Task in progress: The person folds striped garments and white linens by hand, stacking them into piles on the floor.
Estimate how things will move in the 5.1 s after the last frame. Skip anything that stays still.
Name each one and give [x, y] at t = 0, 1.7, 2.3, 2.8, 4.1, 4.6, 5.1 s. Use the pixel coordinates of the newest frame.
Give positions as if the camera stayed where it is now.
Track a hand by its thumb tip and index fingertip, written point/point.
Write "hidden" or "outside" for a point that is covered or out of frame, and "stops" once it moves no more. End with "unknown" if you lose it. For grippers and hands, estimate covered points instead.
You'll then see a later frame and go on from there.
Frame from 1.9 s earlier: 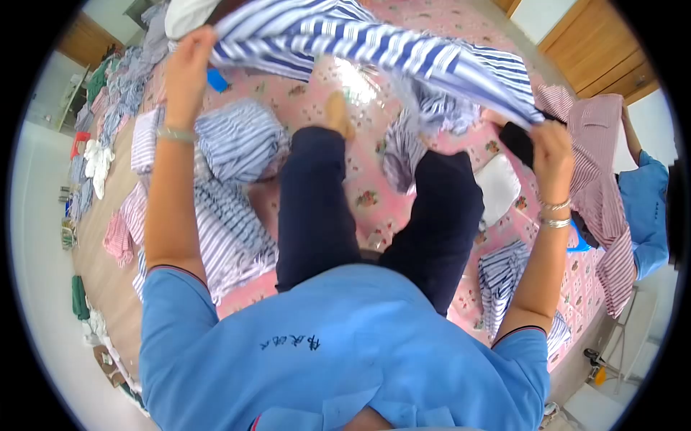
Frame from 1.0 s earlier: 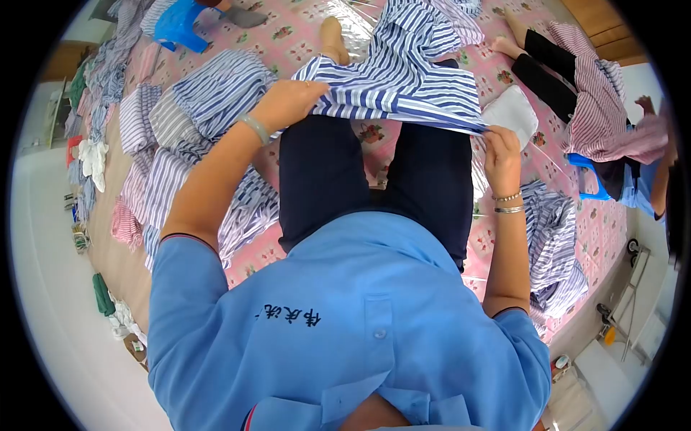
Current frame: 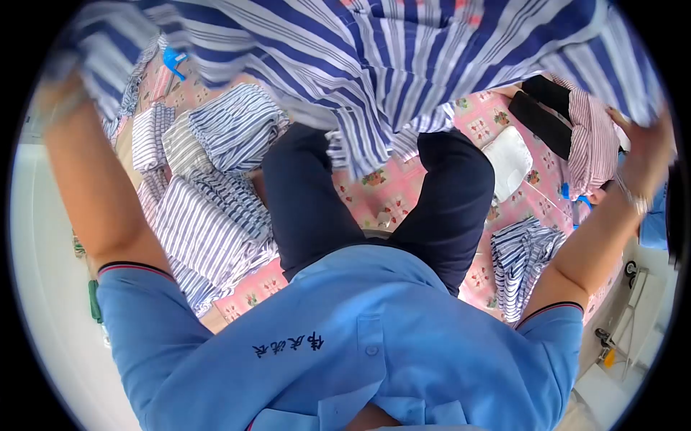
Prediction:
navy and white striped shirt: [362, 59] [549, 37] [318, 218] [335, 161] [366, 174] [361, 160] [374, 178]

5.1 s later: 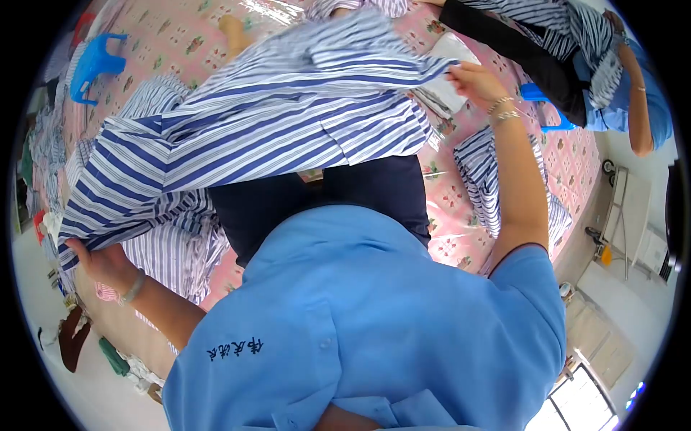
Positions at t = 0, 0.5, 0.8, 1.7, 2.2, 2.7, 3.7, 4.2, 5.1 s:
navy and white striped shirt: [270, 124] [266, 96] [256, 111] [185, 134] [207, 160] [285, 142] [311, 138] [311, 134] [287, 155]
left hand: [68, 242]/[69, 216] [75, 275]/[75, 246] [78, 261]/[77, 235] [81, 261]/[77, 241] [88, 262]/[84, 240] [85, 262]/[86, 234] [77, 259]/[81, 231] [75, 260]/[80, 233] [63, 280]/[63, 250]
right hand: [451, 64]/[449, 69] outside [373, 15]/[369, 19] [397, 13]/[392, 3] [429, 83]/[408, 72] [479, 111]/[471, 99] [457, 126]/[453, 128] [444, 143]/[439, 140] [434, 160]/[427, 155]

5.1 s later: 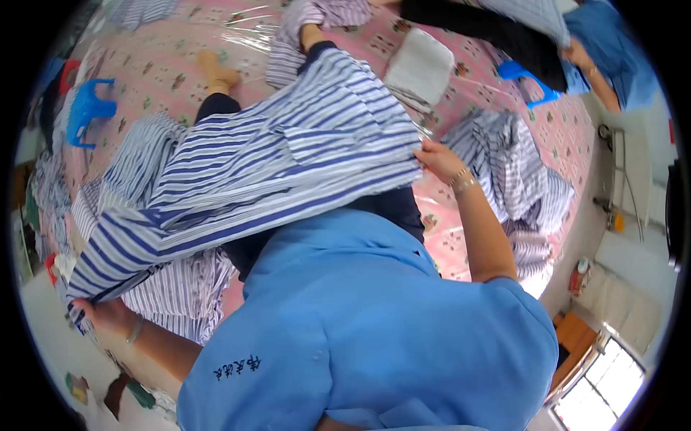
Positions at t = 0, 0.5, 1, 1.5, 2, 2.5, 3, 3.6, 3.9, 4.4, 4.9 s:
navy and white striped shirt: [265, 167] [215, 172] [192, 71] [262, 179] [237, 156] [239, 145] [217, 171] [269, 146] [296, 149] [368, 125] [355, 118]
left hand: [75, 301]/[75, 275] [47, 212]/[49, 200] [105, 231]/[101, 219] [182, 321]/[187, 305] [148, 210]/[152, 212] [154, 195]/[163, 174] [132, 218]/[143, 190] [213, 176]/[210, 168] [211, 168]/[211, 144] [337, 107]/[341, 88] [310, 49]/[306, 49]
right hand: [414, 152]/[407, 149] [510, 25]/[510, 25] [484, 52]/[476, 49] [485, 137]/[482, 134] [225, 234]/[201, 221] [206, 192]/[195, 173] [219, 217]/[209, 195] [230, 159]/[225, 136] [244, 149]/[244, 122] [419, 117]/[414, 104] [398, 142]/[389, 135]

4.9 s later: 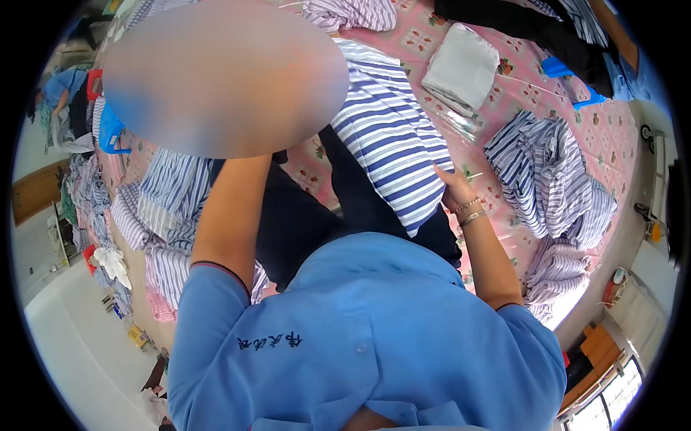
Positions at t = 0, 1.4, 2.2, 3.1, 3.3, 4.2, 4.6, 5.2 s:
navy and white striped shirt: [389, 140] [313, 168] [310, 168] [312, 163] [312, 157] [315, 157] [320, 157] [338, 155]
left hand: [332, 65]/[328, 64] [244, 146]/[223, 143] [236, 121]/[231, 130] [223, 138]/[216, 142] [229, 127]/[230, 130] [230, 115]/[232, 118] [238, 110]/[230, 112] [308, 117]/[303, 119]
right hand: [435, 165]/[427, 153] [353, 86]/[358, 84] [360, 81]/[370, 80] [354, 96]/[370, 82] [350, 99]/[362, 90] [351, 92]/[361, 85] [365, 86]/[371, 89] [369, 90]/[377, 103]

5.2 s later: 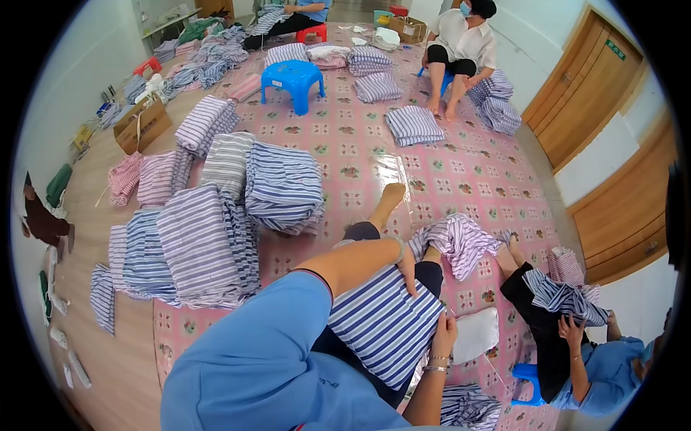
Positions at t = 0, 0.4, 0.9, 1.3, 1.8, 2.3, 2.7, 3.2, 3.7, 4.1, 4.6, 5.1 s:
navy and white striped shirt: [387, 321] [379, 310] [234, 228] [192, 213] [192, 235] [187, 240] [182, 243] [184, 240] [191, 240] stops
purple and white striped trousers: [459, 241] [459, 241] [459, 241] [459, 241] [459, 241] [459, 241] [459, 241] [459, 241] [459, 241] [459, 241] [446, 248] [452, 231]
left hand: [412, 295]/[398, 286] [407, 277]/[405, 276] [204, 188]/[223, 188] [144, 195]/[160, 193] [154, 225]/[165, 231] [181, 221]/[165, 206] [186, 228]/[176, 213] [190, 224]/[181, 210] [183, 240]/[174, 225] [282, 227]/[281, 204] [331, 244]/[332, 237] [364, 254]/[366, 244]
right hand: [444, 314]/[437, 322] [453, 322]/[447, 323] [452, 332]/[449, 331] [438, 326]/[434, 325] [428, 319]/[425, 320] [425, 323]/[422, 324] [423, 325]/[422, 326] [416, 327]/[417, 327] [428, 324]/[426, 325] [449, 288]/[448, 287] [446, 245]/[452, 250] [435, 257]/[436, 249]

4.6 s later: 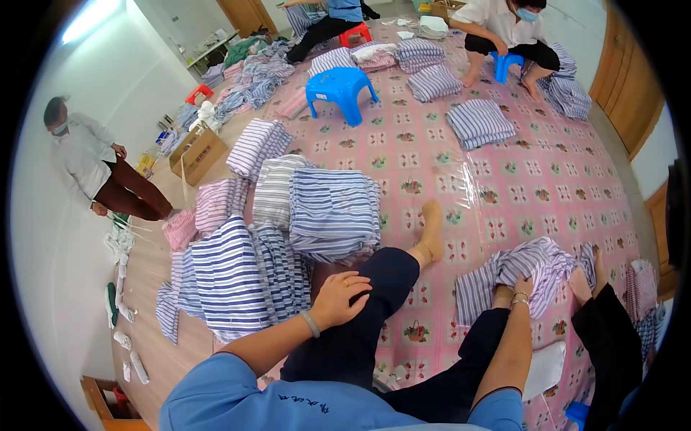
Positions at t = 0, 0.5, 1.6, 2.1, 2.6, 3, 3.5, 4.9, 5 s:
purple and white striped trousers: [520, 272] [518, 277] [438, 383] [442, 388] [398, 392] [444, 393] [440, 325] [569, 289] [507, 256]
left hand: [365, 298]/[368, 290] [398, 316]/[406, 301] outside/[424, 409] [400, 375]/[405, 377] [396, 417]/[401, 412] [374, 395]/[392, 390] [333, 245]/[340, 237] [343, 130]/[374, 106] [342, 198]/[379, 195]
right hand: [518, 274]/[524, 278] [482, 329]/[486, 317] outside/[464, 408] outside/[529, 423] [404, 421]/[409, 410] outside [553, 397]/[558, 380] unknown

